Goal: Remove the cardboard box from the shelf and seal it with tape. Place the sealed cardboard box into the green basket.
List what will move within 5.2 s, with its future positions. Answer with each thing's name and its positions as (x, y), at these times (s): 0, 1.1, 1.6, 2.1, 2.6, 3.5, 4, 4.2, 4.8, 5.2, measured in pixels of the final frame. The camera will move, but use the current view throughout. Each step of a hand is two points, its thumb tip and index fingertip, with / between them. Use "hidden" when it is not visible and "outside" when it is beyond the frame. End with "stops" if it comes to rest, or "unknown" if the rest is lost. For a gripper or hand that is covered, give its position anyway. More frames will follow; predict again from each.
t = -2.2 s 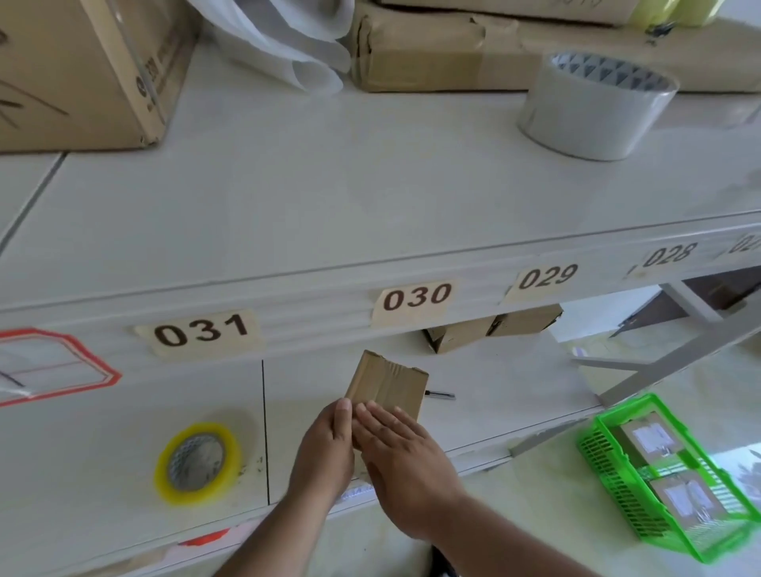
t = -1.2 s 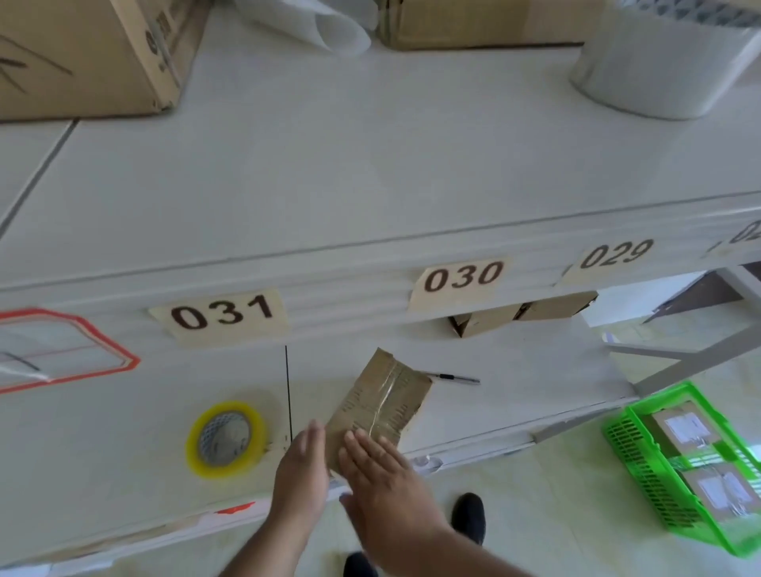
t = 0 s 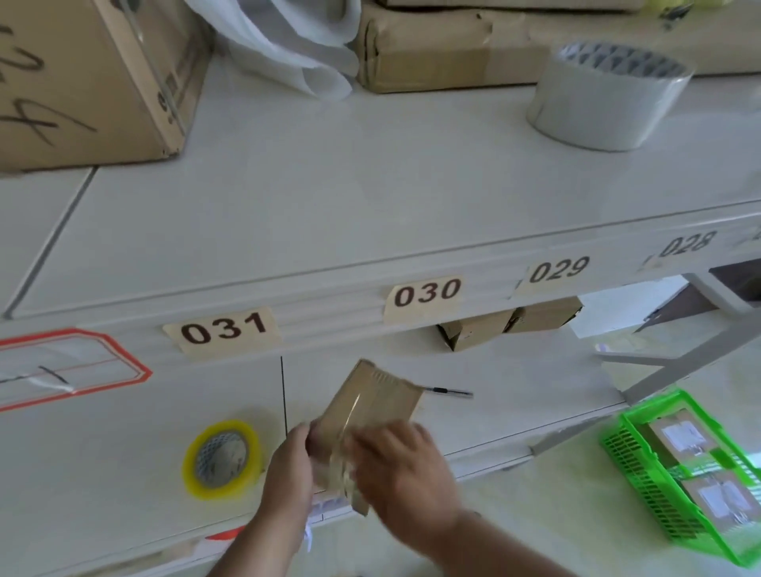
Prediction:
cardboard box with two torn white labels: (360, 428) (343, 435) (433, 416) (574, 456) (733, 531) outside (708, 442) (676, 441) (651, 441) (651, 441)
left hand: (317, 423)/(340, 435) (304, 406)/(336, 424) (427, 446)/(421, 403) (661, 486)/(684, 465) outside outside outside (739, 423)/(740, 421) (689, 417)/(674, 401) outside
right hand: (357, 473)/(348, 446) (388, 440)/(379, 400) (465, 446)/(472, 436) (704, 510)/(661, 489) outside outside outside outside (727, 457)/(730, 469) outside

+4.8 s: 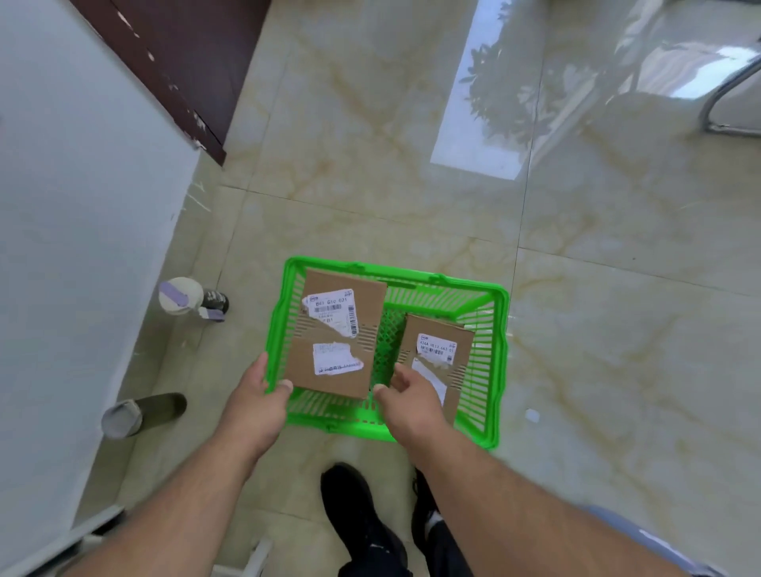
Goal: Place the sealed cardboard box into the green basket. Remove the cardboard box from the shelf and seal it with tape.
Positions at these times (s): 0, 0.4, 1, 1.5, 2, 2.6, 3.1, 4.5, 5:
left hand: (289, 384)/(266, 355) (52, 477)/(48, 381) unknown
right hand: (375, 386)/(397, 367) (234, 383)/(288, 311) unknown

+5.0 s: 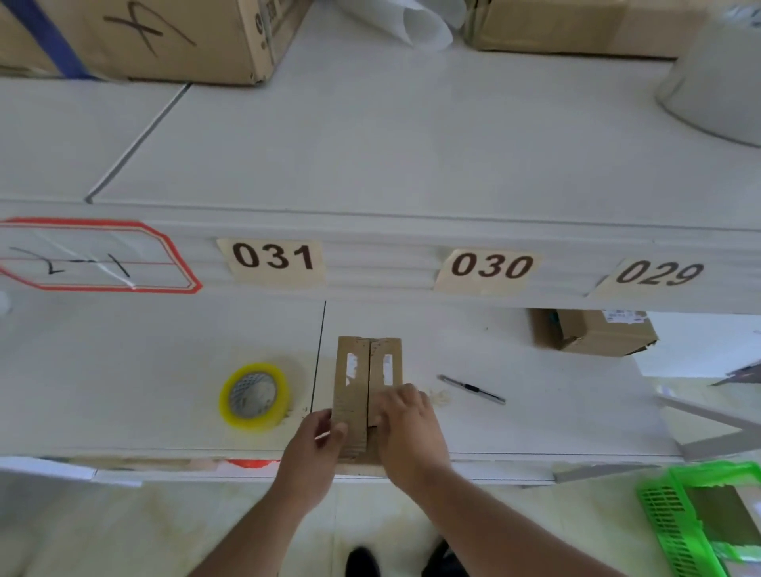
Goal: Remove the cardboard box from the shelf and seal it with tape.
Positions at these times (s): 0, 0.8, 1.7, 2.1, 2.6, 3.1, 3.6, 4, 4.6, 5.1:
cardboard box with one white label and a hole: (367, 396) (366, 406) (379, 410) stops
yellow tape roll: (253, 396) (253, 396) (253, 394) (280, 396) (341, 397) (372, 406) (421, 419) (493, 412) (498, 410) (489, 416)
left hand: (342, 423)/(339, 411) (338, 411)/(343, 417) (283, 422)/(270, 399) (286, 397)/(288, 400) (312, 404)/(320, 377) (337, 396)/(334, 414) (324, 400)/(332, 405) (294, 386)/(307, 394) (311, 396)/(320, 414) (322, 403)/(330, 415)
right hand: (382, 419)/(373, 404) (382, 435)/(366, 412) (429, 429)/(430, 441) (413, 403)/(406, 396) (324, 437)/(355, 437) (364, 427)/(373, 402) (391, 409)/(433, 414) (430, 415)/(483, 405) (441, 394)/(494, 396) (439, 400)/(481, 399)

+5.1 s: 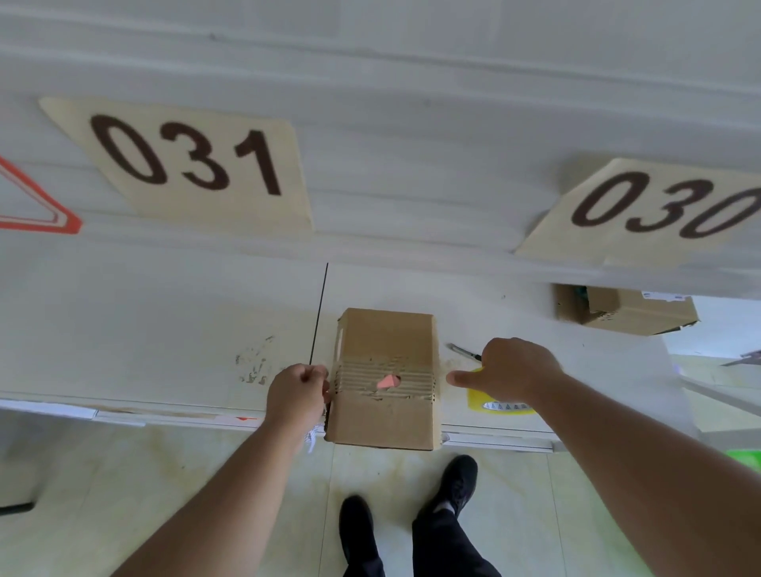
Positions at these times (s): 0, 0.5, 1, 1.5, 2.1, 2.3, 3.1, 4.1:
cardboard box with one white label and a hole: (385, 378) (388, 379) (391, 380) (374, 370) (365, 376) (367, 376) (370, 374) (368, 363)
yellow tape roll: (502, 393) (488, 393) (488, 399) (433, 375) (401, 370) (396, 369) (426, 381) (422, 387)
left hand: (320, 367)/(328, 380) (325, 370)/(342, 369) (357, 389)/(360, 388) (328, 374)/(332, 404) (335, 387)/(333, 347) (338, 383)/(332, 335) (343, 379)/(331, 332) (402, 416)/(381, 347)
right hand: (448, 373)/(494, 374) (432, 374)/(475, 370) (430, 373)/(480, 381) (397, 359)/(439, 368) (366, 343)/(386, 349) (360, 342)/(385, 351) (399, 362)/(426, 366) (403, 368)/(427, 378)

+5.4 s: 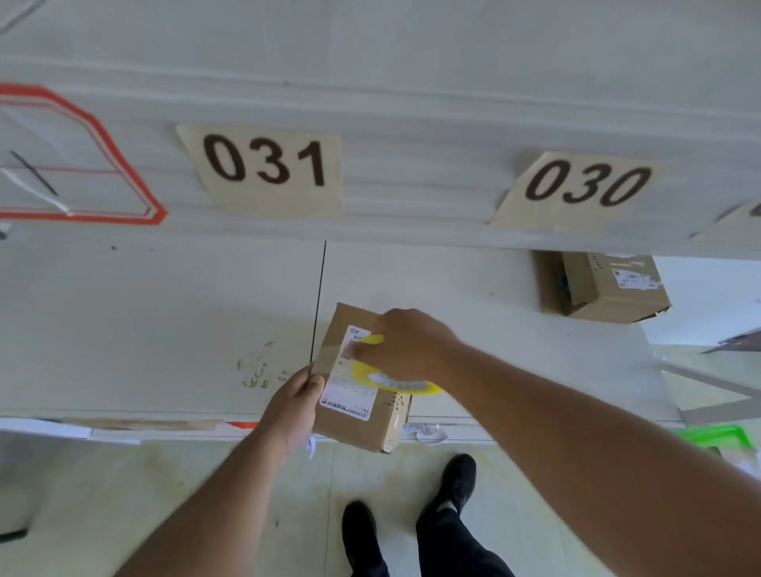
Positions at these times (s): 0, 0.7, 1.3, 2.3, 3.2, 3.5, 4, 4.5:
cardboard box with one white label and a hole: (360, 378) (370, 379) (370, 372) (363, 375) (364, 372) (364, 360) (376, 372) (370, 380)
yellow tape roll: (395, 365) (455, 405) (439, 407) (363, 359) (452, 395) (446, 396) (389, 365) (392, 371)
left hand: (319, 375)/(337, 369) (322, 372)/(340, 370) (405, 408)/(367, 350) (332, 382)/(340, 359) (341, 377)/(327, 342) (393, 397)/(358, 337) (341, 372)/(353, 347) (329, 367)/(327, 380)
right hand: (343, 343)/(370, 343) (422, 378)/(449, 392) (410, 386)/(443, 399) (322, 335)/(340, 333) (397, 367)/(438, 380) (396, 369)/(435, 385) (366, 342)/(379, 341) (366, 328)/(380, 343)

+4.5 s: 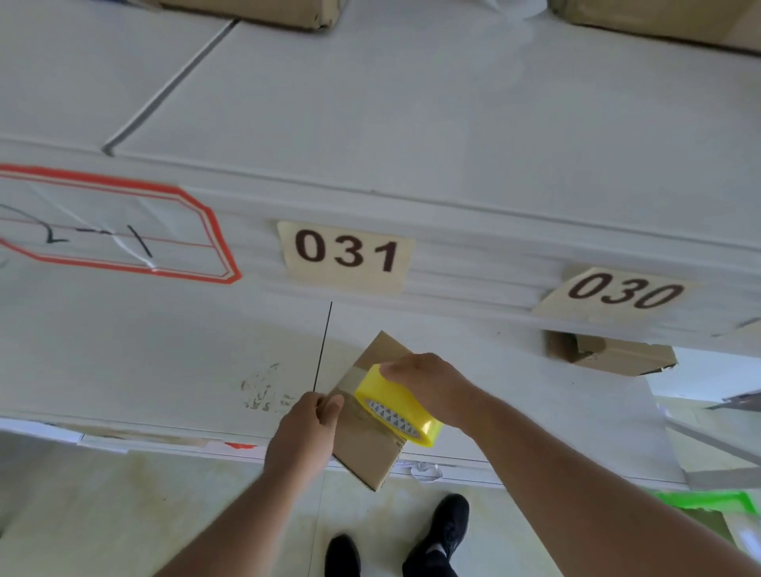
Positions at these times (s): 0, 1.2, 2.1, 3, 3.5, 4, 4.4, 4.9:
cardboard box with one white label and a hole: (372, 412) (428, 413) (428, 413) (428, 413) (428, 413) (428, 413) (428, 413) (421, 414)
yellow tape roll: (398, 407) (403, 391) (402, 392) (378, 398) (374, 400) stops
black pen: hidden (485, 390) (474, 403) (465, 411) (452, 397) (432, 391) (498, 398) (492, 428)
left hand: (334, 395)/(330, 408) (423, 361)/(410, 364) (420, 361)/(407, 368) (422, 371)/(410, 373) (413, 370)/(406, 373) (412, 368)/(407, 374) (411, 369)/(405, 374) (409, 369)/(412, 377)
right hand: (377, 362)/(388, 376) (501, 392)/(502, 399) (455, 409)/(461, 418) (446, 411)/(458, 423) (448, 403)/(441, 418) (431, 407)/(423, 407) (495, 405)/(483, 418) (405, 363)/(411, 369)

